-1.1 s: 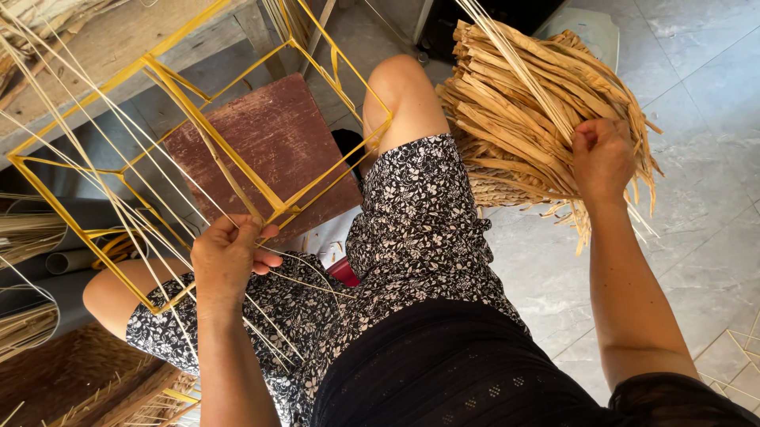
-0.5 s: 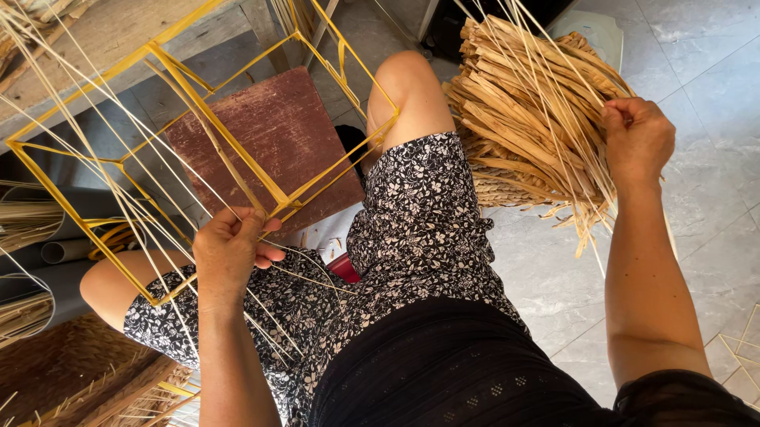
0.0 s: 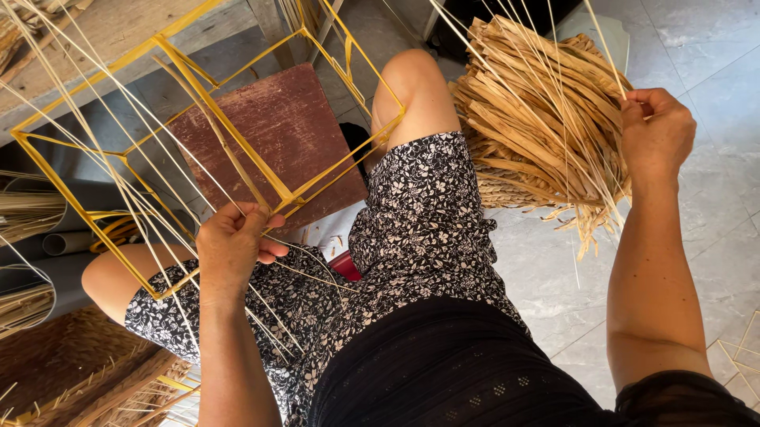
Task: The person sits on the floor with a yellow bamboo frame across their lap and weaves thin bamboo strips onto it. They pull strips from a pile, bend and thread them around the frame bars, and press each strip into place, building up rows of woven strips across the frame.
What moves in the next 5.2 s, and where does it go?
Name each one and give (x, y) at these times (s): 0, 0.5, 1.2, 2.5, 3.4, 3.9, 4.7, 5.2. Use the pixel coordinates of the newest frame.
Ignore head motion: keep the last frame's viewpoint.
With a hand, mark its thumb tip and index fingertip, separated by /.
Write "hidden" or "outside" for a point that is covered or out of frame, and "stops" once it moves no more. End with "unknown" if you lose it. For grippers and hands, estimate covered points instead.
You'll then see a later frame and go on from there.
thin pale bamboo strip: (615, 74) (601, 81) (559, 95) (573, 94) (443, 109) (376, 134) (262, 176) (267, 180)
yellow basket frame: (217, 125) (216, 125) (218, 123) (218, 117) (239, 129) (242, 133) stops
left hand: (261, 206)/(269, 213) (262, 206)/(270, 213) (260, 208)/(268, 213) (261, 206)/(269, 212) (271, 199)/(275, 204) stops
right hand: (628, 103)/(628, 96) (608, 107)/(609, 104) (559, 141)/(570, 141) (587, 108)/(570, 101) (505, 6)/(500, 11) unknown

